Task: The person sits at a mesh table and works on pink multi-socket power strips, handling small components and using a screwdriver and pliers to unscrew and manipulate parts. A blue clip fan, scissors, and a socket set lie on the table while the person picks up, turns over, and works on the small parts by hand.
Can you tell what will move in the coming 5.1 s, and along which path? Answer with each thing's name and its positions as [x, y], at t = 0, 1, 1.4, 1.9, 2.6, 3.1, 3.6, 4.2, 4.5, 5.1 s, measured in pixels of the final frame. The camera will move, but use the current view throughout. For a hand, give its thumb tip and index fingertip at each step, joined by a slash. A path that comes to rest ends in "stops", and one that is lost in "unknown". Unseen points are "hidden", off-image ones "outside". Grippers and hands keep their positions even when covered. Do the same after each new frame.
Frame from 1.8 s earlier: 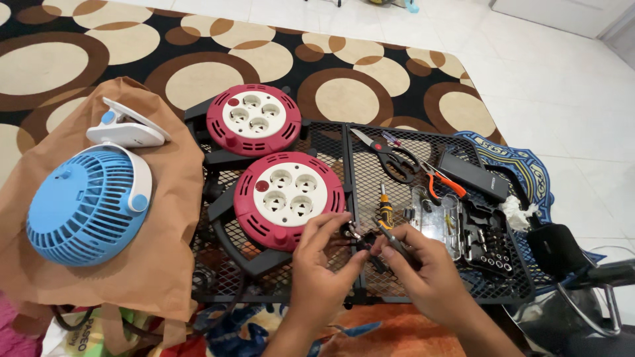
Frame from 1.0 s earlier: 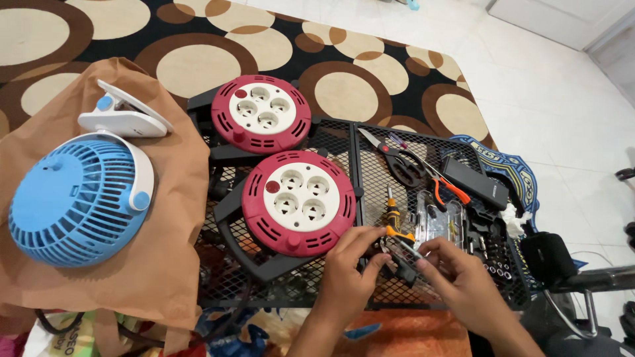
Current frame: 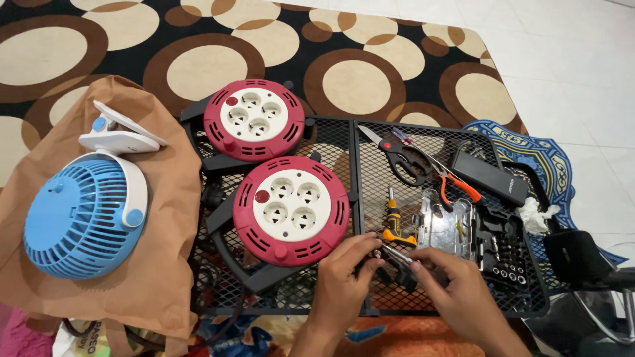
black electrical plug: [376, 253] [377, 253] [379, 253] [378, 254] [378, 255] [380, 255] [383, 259] [390, 257] stops
slim silver screwdriver: [407, 260] [409, 258] [409, 255] [408, 259] [410, 246] [410, 253] [422, 260] [425, 268] [422, 264] [417, 260]
left hand: [380, 260]/[376, 241] [374, 258]/[379, 231] [374, 258]/[379, 236] [376, 258]/[376, 237] [374, 261]/[371, 234] [385, 258]/[377, 239] [395, 267]/[382, 240] [396, 267]/[391, 242] [393, 265]/[392, 242] [389, 262]/[393, 244]
right hand: [414, 268]/[412, 261] [419, 257]/[426, 262] [417, 262]/[426, 262] [419, 268]/[426, 262] [398, 256]/[391, 249] [397, 259]/[395, 254] [432, 266]/[423, 263] [438, 279]/[434, 269] [434, 273]/[433, 268] [428, 267]/[433, 271]

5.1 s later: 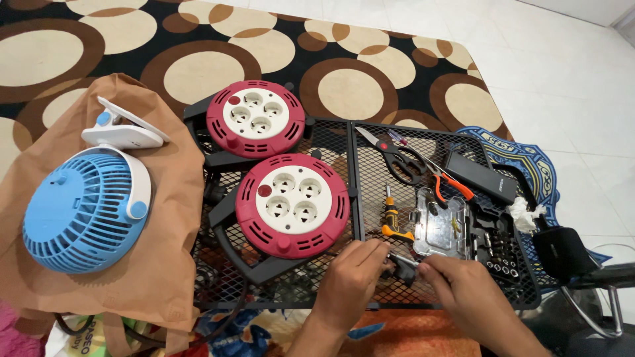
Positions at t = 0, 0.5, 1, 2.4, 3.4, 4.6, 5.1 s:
right hand: [421, 269]/[426, 273] [423, 262]/[429, 264] [429, 262]/[432, 257] [416, 264]/[418, 262] [441, 272]/[436, 252] [425, 264]/[423, 253] [440, 264]/[435, 248]

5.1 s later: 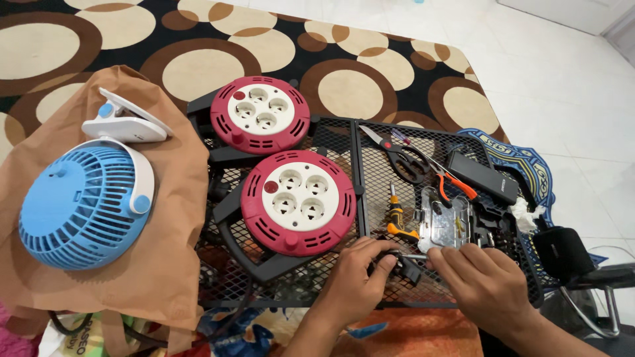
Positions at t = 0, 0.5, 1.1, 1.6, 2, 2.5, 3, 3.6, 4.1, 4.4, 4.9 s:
black electrical plug: [388, 256] [389, 261] [378, 257] [377, 244] [383, 240] [395, 241] [387, 247] [384, 255] [381, 255] [383, 250] [392, 256]
slim silver screwdriver: [418, 257] [421, 260] [422, 253] [444, 228] [442, 227] [445, 231] [448, 236] stops
left hand: [393, 260]/[396, 246] [386, 268]/[391, 249] [381, 261]/[385, 245] [381, 251]/[383, 232] [386, 243]/[388, 227] [391, 245]/[394, 225] [382, 244]/[383, 225] [376, 260]/[389, 236] [381, 264]/[385, 235] [379, 255]/[384, 226] [389, 264]/[400, 240]
right hand: [440, 265]/[435, 249] [428, 268]/[430, 269] [431, 269]/[427, 253] [446, 235]/[452, 230] [440, 232]/[448, 215] [406, 246]/[406, 231] [404, 265]/[408, 260] [391, 271]/[396, 264] [392, 263]/[395, 259] [402, 262]/[400, 260] [409, 260]/[409, 260]

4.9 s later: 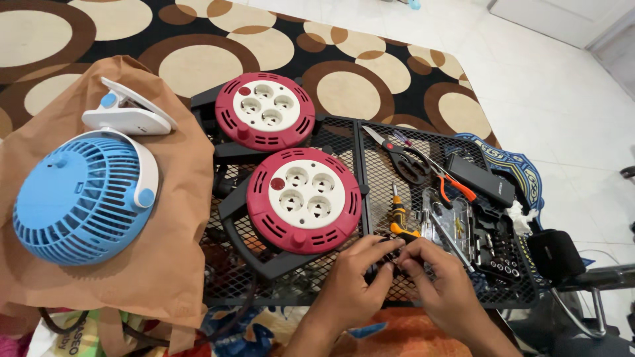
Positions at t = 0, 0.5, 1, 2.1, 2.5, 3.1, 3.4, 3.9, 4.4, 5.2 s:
black electrical plug: [391, 257] [404, 258] [404, 253] [395, 242] [395, 251] [392, 247] [391, 248] [391, 246] [395, 248] [393, 253]
left hand: [389, 265]/[400, 241] [406, 263]/[411, 248] [399, 254]/[400, 250] [392, 251]/[391, 232] [396, 261]/[406, 244] [394, 253]/[397, 236] [396, 257]/[395, 236] [396, 254]/[392, 234] [400, 258]/[397, 235] [389, 262]/[401, 245]
right hand: [406, 261]/[406, 261] [416, 263]/[411, 264] [414, 256]/[413, 255] [416, 249]/[410, 249] [413, 248]/[414, 246] [402, 251]/[400, 251] [406, 255]/[408, 247] [408, 259]/[406, 245] [408, 249]/[411, 242] [402, 252]/[403, 253]

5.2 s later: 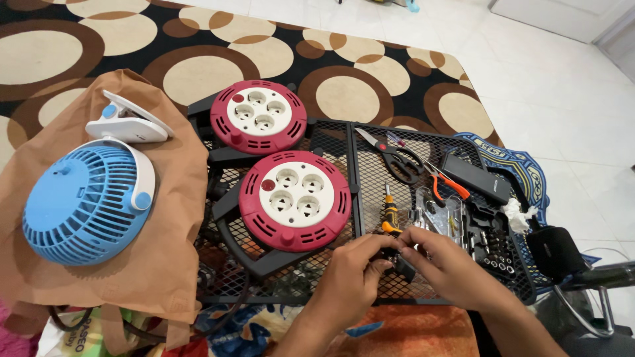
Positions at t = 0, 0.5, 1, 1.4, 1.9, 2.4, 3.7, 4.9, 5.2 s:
black electrical plug: [390, 254] [382, 249] [382, 252] [379, 253] [376, 255] [365, 259] [381, 257] stops
yellow and black T-handle screwdriver: [390, 211] [390, 211] [390, 211] [390, 211] [390, 211] [390, 211] [434, 264] [426, 265] [432, 263]
left hand: [385, 262]/[396, 245] [377, 258]/[384, 231] [370, 262]/[383, 240] [370, 261]/[381, 240] [369, 263]/[376, 240] [364, 271]/[366, 249] [380, 269]/[382, 249] [358, 274]/[373, 253] [363, 274]/[378, 251]
right hand: [400, 253]/[402, 254] [391, 244]/[383, 247] [387, 247]/[378, 250] [390, 252]/[382, 247] [399, 262]/[387, 253] [423, 240]/[433, 222] [458, 279]/[459, 270] [436, 271]/[437, 267] [443, 277]/[443, 256]

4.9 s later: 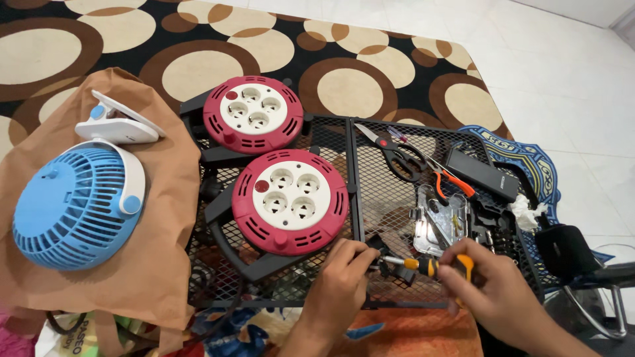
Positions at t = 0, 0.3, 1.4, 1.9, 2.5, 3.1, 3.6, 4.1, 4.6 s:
left hand: [360, 273]/[375, 252] [365, 273]/[380, 249] [367, 272]/[381, 251] [355, 272]/[369, 251] [365, 269]/[378, 250] [365, 270]/[381, 251] [362, 268]/[374, 247] [371, 268]/[381, 248] [374, 272]/[378, 251]
right hand: [440, 269]/[441, 265] [447, 276]/[448, 254] [429, 263]/[427, 247] [419, 276]/[424, 255] [431, 263]/[431, 264] [450, 288]/[432, 264] [439, 296]/[425, 247] [460, 293]/[443, 264] [459, 335]/[443, 263]

